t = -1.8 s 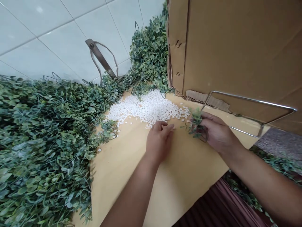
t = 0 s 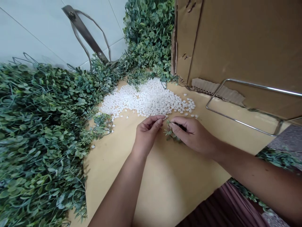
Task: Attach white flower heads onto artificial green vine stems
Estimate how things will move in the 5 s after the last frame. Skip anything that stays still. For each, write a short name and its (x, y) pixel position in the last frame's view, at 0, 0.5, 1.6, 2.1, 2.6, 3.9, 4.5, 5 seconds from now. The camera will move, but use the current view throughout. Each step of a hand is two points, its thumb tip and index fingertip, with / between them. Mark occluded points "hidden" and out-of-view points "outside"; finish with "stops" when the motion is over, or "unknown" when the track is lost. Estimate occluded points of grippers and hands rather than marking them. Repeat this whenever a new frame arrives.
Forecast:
green artificial vine sprig: (175, 131) (177, 132) (178, 130) (178, 130) (178, 131) (179, 131) (183, 128) (180, 128)
small white flower head: (164, 119) (167, 124) (169, 124) (170, 124) (170, 124) hidden hidden (172, 118)
left hand: (164, 120)/(164, 118) (169, 124)/(167, 120) (171, 125)/(169, 121) (172, 125)/(169, 122) (171, 124)/(169, 120) (175, 127)/(173, 126) (176, 128)/(172, 124) (168, 125)/(165, 122)
right hand: (170, 126)/(178, 135) (170, 129)/(179, 137) (174, 129)/(182, 136) (173, 128)/(182, 135) (174, 128)/(180, 136) (175, 130)/(185, 136) (174, 119)/(180, 126) (171, 128)/(175, 133)

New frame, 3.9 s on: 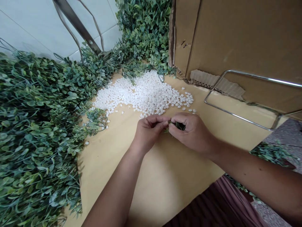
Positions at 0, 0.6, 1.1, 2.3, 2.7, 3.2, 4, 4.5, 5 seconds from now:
green artificial vine sprig: (176, 126) (180, 123) (177, 123) (178, 124) (180, 123) stops
small white flower head: hidden hidden hidden (153, 114) (161, 116) (164, 120) (165, 119) (166, 120) hidden
left hand: (172, 122)/(170, 121) (173, 123)/(168, 119) (164, 120)/(162, 117) (157, 115)/(153, 112) (163, 117)/(161, 115) (168, 121)/(167, 117) (167, 121)/(164, 119) stops
right hand: (172, 125)/(182, 132) (171, 113)/(177, 121) (168, 124)/(172, 128) (167, 120)/(177, 128) (169, 121)/(177, 128) (171, 121)/(177, 128) (171, 121)/(181, 128) stops

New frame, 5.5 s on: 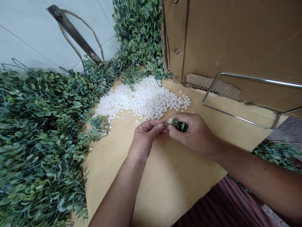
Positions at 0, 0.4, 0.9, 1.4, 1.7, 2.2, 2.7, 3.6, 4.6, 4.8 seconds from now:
green artificial vine sprig: (178, 125) (178, 126) (178, 124) (178, 125) (178, 125) (178, 125) (178, 125) (177, 127) (186, 128) (184, 132)
small white flower head: (170, 120) (169, 121) (170, 119) (169, 119) (169, 119) (169, 119) (169, 119) (168, 121) (196, 111) (224, 138)
small white flower head: hidden hidden hidden hidden hidden hidden hidden hidden (173, 118) (226, 129)
left hand: (167, 125)/(164, 124) (167, 126)/(164, 125) (164, 124)/(163, 123) (167, 124)/(163, 124) (166, 124)/(162, 124) (167, 124)/(162, 123) (167, 125)/(162, 123) (170, 126)/(163, 125) (177, 129)/(172, 128) (155, 120)/(153, 121)
right hand: (172, 126)/(178, 132) (171, 127)/(177, 133) (170, 126)/(179, 131) (172, 127)/(180, 131) (172, 127)/(181, 131) (172, 127)/(184, 130) (172, 127)/(184, 130) (169, 128)/(174, 134) (188, 118)/(182, 127) (221, 94)/(210, 141)

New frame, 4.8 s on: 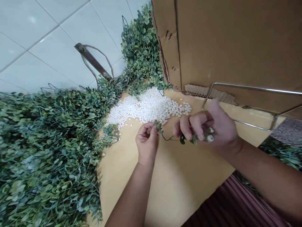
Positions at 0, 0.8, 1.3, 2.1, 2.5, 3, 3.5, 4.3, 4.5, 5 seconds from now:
green artificial vine sprig: (183, 135) (179, 138) (176, 142) (177, 139) (177, 138) (177, 138) (176, 139) stops
left hand: (159, 126)/(157, 127) (153, 130)/(158, 127) (144, 127)/(146, 125) (164, 129)/(162, 126) (164, 128)/(160, 126) (165, 129)/(164, 127) (168, 132)/(167, 130) (168, 131)/(166, 129) (168, 131)/(166, 129) (166, 132)/(163, 129)
right hand: (203, 105)/(202, 141) (169, 130)/(168, 133) (165, 134)/(169, 141) (166, 130)/(170, 138) (167, 132)/(168, 137) (169, 132)/(172, 138) stops

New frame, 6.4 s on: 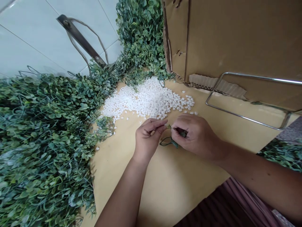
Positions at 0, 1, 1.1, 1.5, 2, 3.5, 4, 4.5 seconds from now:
green artificial vine sprig: (105, 125) (105, 125) (105, 125) (105, 125) (105, 125) (105, 125) (103, 126) (108, 101)
green artificial vine sprig: (102, 131) (102, 131) (102, 131) (102, 131) (102, 131) (102, 131) (100, 134) (107, 111)
left hand: (166, 127)/(168, 122) (167, 127)/(169, 123) (168, 127)/(168, 123) (167, 126)/(165, 121) (170, 129)/(166, 125) (170, 126)/(170, 128) unknown
right hand: (176, 128)/(179, 136) (175, 127)/(177, 135) (173, 127)/(175, 135) (171, 128)/(172, 134) (171, 128)/(176, 136) (144, 141)/(140, 132) (96, 143)/(99, 140) (79, 111)/(88, 111)

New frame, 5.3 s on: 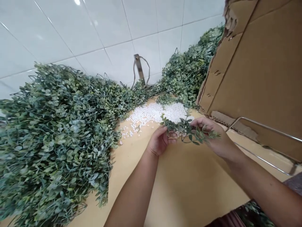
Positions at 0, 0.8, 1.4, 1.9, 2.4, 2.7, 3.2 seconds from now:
green artificial vine sprig: (177, 127) (168, 138) (153, 134) (138, 126) (144, 126) (131, 121) (97, 126)
green artificial vine sprig: (197, 133) (195, 121) (173, 132) (162, 141) (161, 136) (164, 137) (170, 140)
left hand: (168, 128)/(171, 126) (163, 133)/(162, 136) (152, 122)/(147, 131) (133, 113)/(130, 124) (139, 112)/(136, 124) (116, 111)/(119, 124) (73, 119)/(75, 119)
right hand: (189, 132)/(191, 127) (187, 119)/(196, 117) (178, 125)/(177, 122) (173, 140)/(171, 144) (148, 144)/(148, 137) (164, 133)/(155, 127) (166, 137)/(159, 131)

